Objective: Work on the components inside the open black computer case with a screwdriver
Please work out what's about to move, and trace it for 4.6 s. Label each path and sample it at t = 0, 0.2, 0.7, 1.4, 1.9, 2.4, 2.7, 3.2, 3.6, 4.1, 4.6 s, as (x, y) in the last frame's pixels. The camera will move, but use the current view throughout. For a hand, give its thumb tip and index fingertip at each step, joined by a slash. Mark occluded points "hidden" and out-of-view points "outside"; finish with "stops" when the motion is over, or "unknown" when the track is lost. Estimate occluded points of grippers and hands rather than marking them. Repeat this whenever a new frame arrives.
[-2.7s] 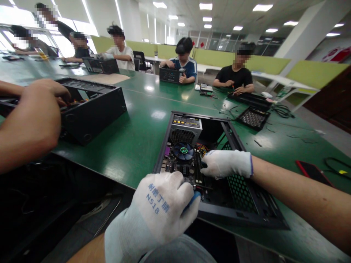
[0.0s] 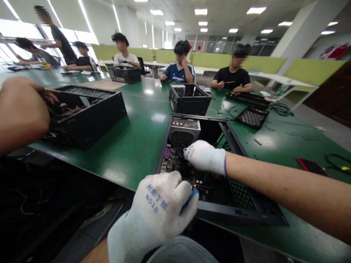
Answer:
black CPU fan with green label: (183, 152) (192, 149) (201, 147) (205, 143) (217, 140) (229, 141) (230, 140) (229, 140) (228, 142) stops
left hand: (192, 192)/(183, 200) (193, 192)/(183, 200) (192, 191)/(183, 200) (191, 190)/(183, 200) (191, 188)/(186, 194) (190, 161)/(190, 154) (181, 164)/(186, 156) (181, 159)/(183, 152) (183, 160)/(186, 154) stops
right hand: (192, 161)/(191, 161) (199, 162)/(199, 160) (207, 154)/(206, 152) (208, 142)/(207, 142) (217, 141)/(216, 140) (220, 144)/(217, 142) stops

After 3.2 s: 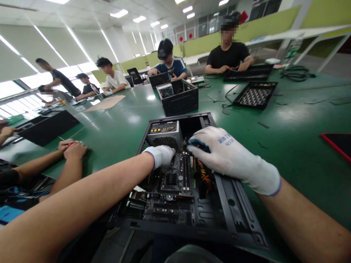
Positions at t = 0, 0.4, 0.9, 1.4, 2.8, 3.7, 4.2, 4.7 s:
left hand: (169, 165)/(173, 156) (171, 166)/(175, 159) (172, 165)/(175, 158) (171, 164)/(175, 157) (172, 170)/(175, 161) (171, 166)/(175, 158) (170, 169)/(174, 160) (179, 167)/(180, 153)
right hand: (189, 148)/(190, 144) (189, 148)/(191, 144) (190, 148)/(191, 145) (189, 148)/(191, 145) (189, 148)/(191, 144) (189, 148)/(191, 145) (189, 148)/(191, 145) (197, 145)/(199, 130)

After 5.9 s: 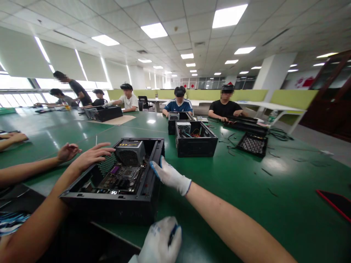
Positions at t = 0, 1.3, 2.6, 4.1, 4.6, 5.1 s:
black computer case with green motherboard: (196, 139) (199, 155) (224, 220) (228, 224) stops
CPU fan with cyan blades: hidden (193, 151) (193, 151) (214, 177) (218, 178) (222, 180)
left hand: (174, 233)/(178, 224) (174, 221)/(174, 225) outside outside outside (209, 207)/(204, 197)

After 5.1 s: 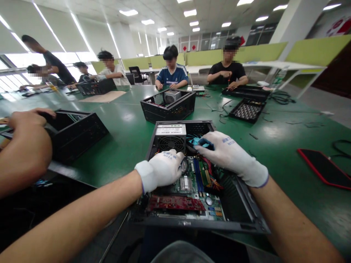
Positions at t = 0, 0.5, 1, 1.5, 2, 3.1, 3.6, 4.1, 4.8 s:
black computer case with green motherboard: (192, 179) (192, 179) (192, 179) (192, 179) (192, 179) (192, 179) (188, 180) (150, 165) (69, 135)
left hand: (181, 167)/(180, 160) (179, 172)/(183, 162) (176, 169)/(180, 162) (181, 168)/(182, 162) (181, 168)/(183, 161) (182, 174)/(183, 158) (196, 159)/(187, 163) (150, 202)/(155, 197) (151, 180)/(153, 180)
right hand: (195, 147)/(202, 147) (195, 149)/(200, 147) (195, 150)/(199, 145) (195, 151)/(199, 145) (195, 151)/(199, 146) (196, 149)/(200, 145) (222, 157)/(221, 144) (183, 150)/(184, 140) (129, 131)/(132, 123)

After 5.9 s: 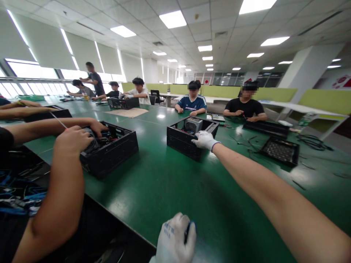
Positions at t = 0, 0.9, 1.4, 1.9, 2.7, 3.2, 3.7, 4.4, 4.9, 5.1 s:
black computer case with orange wiring: (192, 137) (231, 198) (243, 228) (255, 233) (262, 241) stops
black CPU fan with purple label: hidden (223, 203) (223, 203) (223, 203) (220, 196) (241, 191) (241, 183) (268, 193) stops
left hand: (189, 223)/(190, 224) (208, 229)/(206, 217) outside outside outside outside outside (225, 206)/(222, 194) (210, 209)/(213, 195) (210, 205)/(212, 192)
right hand: (194, 141)/(195, 136) outside outside outside/(276, 237) (231, 218)/(227, 213) (244, 194)/(244, 192) (235, 180)/(239, 178) (259, 192)/(254, 187) (259, 196)/(253, 189) (258, 196)/(253, 189)

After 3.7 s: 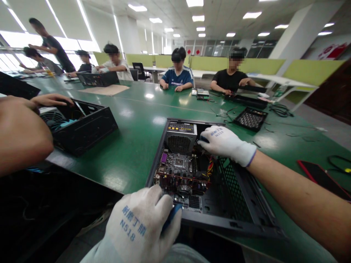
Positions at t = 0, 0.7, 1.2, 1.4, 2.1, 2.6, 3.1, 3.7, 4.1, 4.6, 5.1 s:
black CPU fan with purple label: (202, 143) (215, 145) stops
left hand: (173, 205)/(167, 213) (188, 162)/(188, 155) (179, 168)/(185, 158) (180, 165)/(185, 156) (181, 164)/(183, 159) (179, 164)/(182, 158) (180, 164)/(183, 159) (180, 163)/(182, 157) (180, 165)/(183, 158) stops
right hand: (199, 142)/(204, 141) (211, 147)/(210, 145) (210, 149)/(210, 146) stops

